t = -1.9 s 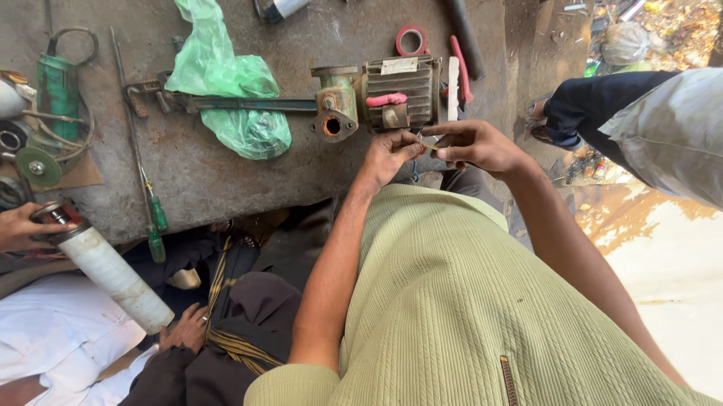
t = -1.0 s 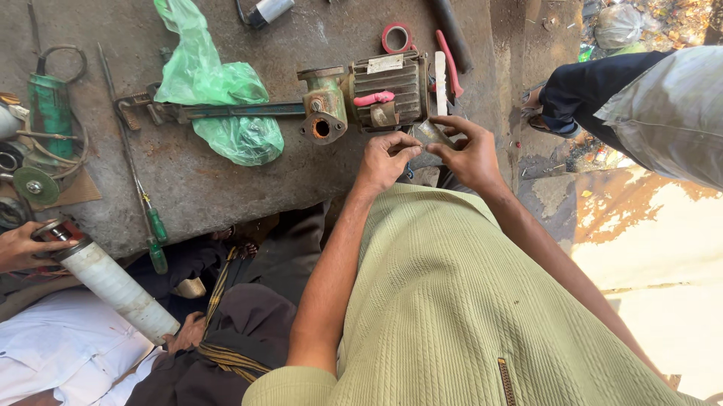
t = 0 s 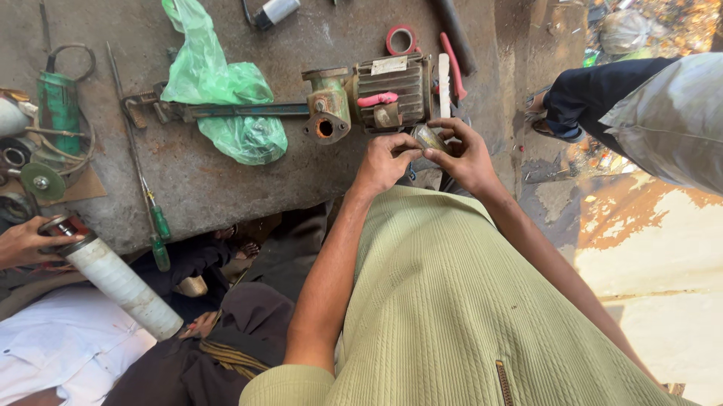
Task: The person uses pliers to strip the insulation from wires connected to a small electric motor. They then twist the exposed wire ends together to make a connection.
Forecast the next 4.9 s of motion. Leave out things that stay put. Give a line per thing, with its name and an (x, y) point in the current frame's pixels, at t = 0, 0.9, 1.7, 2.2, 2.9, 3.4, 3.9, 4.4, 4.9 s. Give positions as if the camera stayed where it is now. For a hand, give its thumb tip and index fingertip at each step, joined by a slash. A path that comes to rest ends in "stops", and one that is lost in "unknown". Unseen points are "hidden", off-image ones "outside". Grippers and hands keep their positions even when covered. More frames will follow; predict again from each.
flat metal scraping blade: (434, 141) (437, 142) (425, 152) (398, 165) (432, 125) (407, 154) (451, 153) (430, 177) (475, 173)
white motor lead wires: (409, 135) (409, 134) (404, 145) (393, 147) (402, 144) (401, 137) (408, 146) (413, 151) (418, 147)
left hand: (418, 152)/(421, 148) (421, 152)/(424, 148) (388, 159)/(391, 156) (388, 158)/(392, 151) (395, 161)/(398, 157) (393, 164)/(397, 158) (406, 174)/(412, 168) (409, 181)/(420, 172) (423, 175)/(428, 166)
right hand: (428, 155)/(432, 126) (438, 153)/(439, 125) (429, 161)/(425, 143) (405, 174)/(390, 149) (425, 140)/(418, 115) (400, 167)/(397, 138) (440, 171)/(439, 137) (422, 192)/(410, 176) (461, 183)/(462, 153)

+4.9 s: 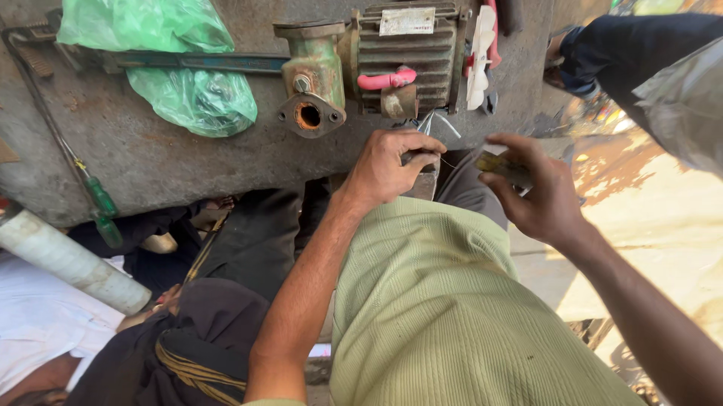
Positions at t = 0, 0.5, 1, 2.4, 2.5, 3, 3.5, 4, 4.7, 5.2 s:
flat metal scraping blade: (502, 167) (479, 160) (483, 145) (568, 136) (529, 139) (477, 147) (559, 139) (479, 158) (492, 159) (506, 119)
white motor lead wires: (432, 122) (441, 115) (442, 110) (436, 114) (436, 114) (436, 118) (435, 113) (416, 120) (441, 116) (438, 119)
left hand: (433, 160)/(441, 149) (455, 146)/(453, 144) (463, 150)/(456, 143) (448, 149)/(453, 144) (448, 150)/(453, 145) (451, 153)/(455, 145) (439, 136)/(444, 130) (395, 133)/(402, 124) (442, 151)/(450, 135) (443, 142)/(451, 134)
right hand: (482, 177)/(488, 139) (479, 169)/(475, 148) (482, 153)/(485, 144) (539, 144)/(545, 147) (508, 150)/(519, 149) (462, 152)/(476, 152) (556, 134)/(548, 145) (479, 156)/(473, 158) (469, 161)/(474, 157) (506, 126)/(506, 123)

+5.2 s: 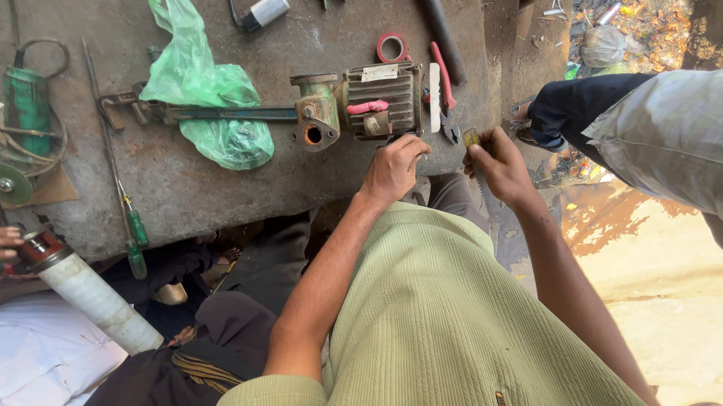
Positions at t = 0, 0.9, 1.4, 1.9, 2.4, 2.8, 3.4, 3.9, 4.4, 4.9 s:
flat metal scraping blade: (472, 140) (439, 147) (498, 149) (443, 152) (451, 146) (480, 155) (449, 171) (430, 154) (461, 165) (431, 152)
right hand: (473, 145)/(473, 143) (430, 159)/(437, 144) (470, 167)/(485, 151) (434, 163)/(443, 152) (439, 160)/(451, 144) (469, 165)/(473, 161) (455, 175)/(442, 164) (429, 169)/(430, 145) (464, 172)/(461, 141) (440, 160)/(438, 140)

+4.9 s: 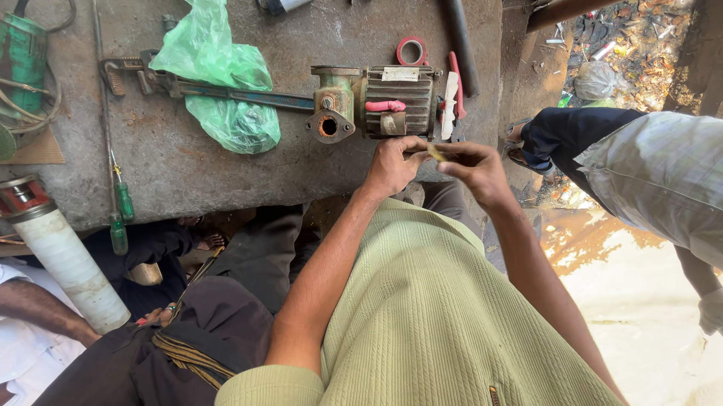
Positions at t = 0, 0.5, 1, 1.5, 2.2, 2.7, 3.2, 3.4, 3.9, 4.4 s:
flat metal scraping blade: (438, 157) (450, 175) (430, 157) (430, 153) (430, 156) (500, 180) (443, 169) (490, 174) (436, 162) (452, 185)
right hand: (446, 165)/(446, 146) (451, 177)/(449, 149) (434, 170)/(432, 145) (436, 162)/(436, 147) (432, 166)/(430, 146) (487, 156)/(488, 135) (441, 164)/(440, 148) (481, 154)/(483, 137) (437, 168)/(435, 147) (447, 177)/(445, 150)

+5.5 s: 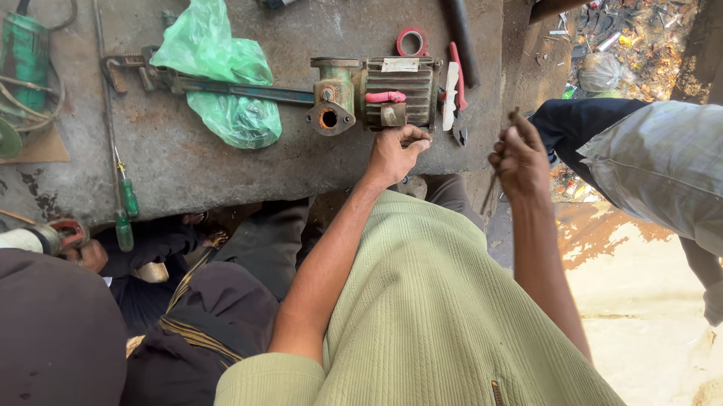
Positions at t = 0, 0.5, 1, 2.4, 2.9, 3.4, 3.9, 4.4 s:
flat metal scraping blade: (499, 165) (443, 161) (455, 171) (461, 195) (461, 193) (448, 190) (450, 192) (449, 179)
white motor lead wires: (421, 139) (427, 148) (422, 148) (429, 153) stops
right hand: (493, 136)/(496, 117) (434, 158)/(444, 139) (454, 152)/(464, 137) (456, 172)/(450, 158) (462, 161)/(459, 149) (451, 170)/(446, 149) (446, 182)/(447, 153) (447, 165)/(444, 148)

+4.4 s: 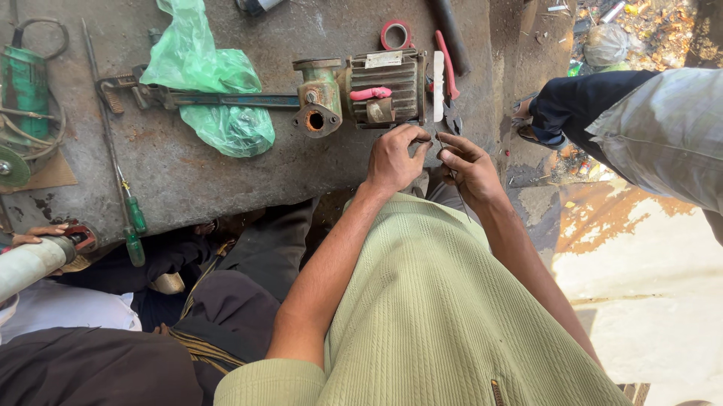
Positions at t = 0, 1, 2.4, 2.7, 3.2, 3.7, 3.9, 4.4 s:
flat metal scraping blade: (450, 167) (466, 178) (477, 179) (470, 184) (474, 178) (485, 170) (477, 179) (515, 163)
right hand: (446, 153)/(442, 136) (464, 149)/(460, 134) (478, 143)/(473, 134) (468, 153)/(462, 138) (471, 145)/(467, 128) (481, 139)/(476, 126) (473, 150)/(467, 129) (511, 134)/(508, 113)

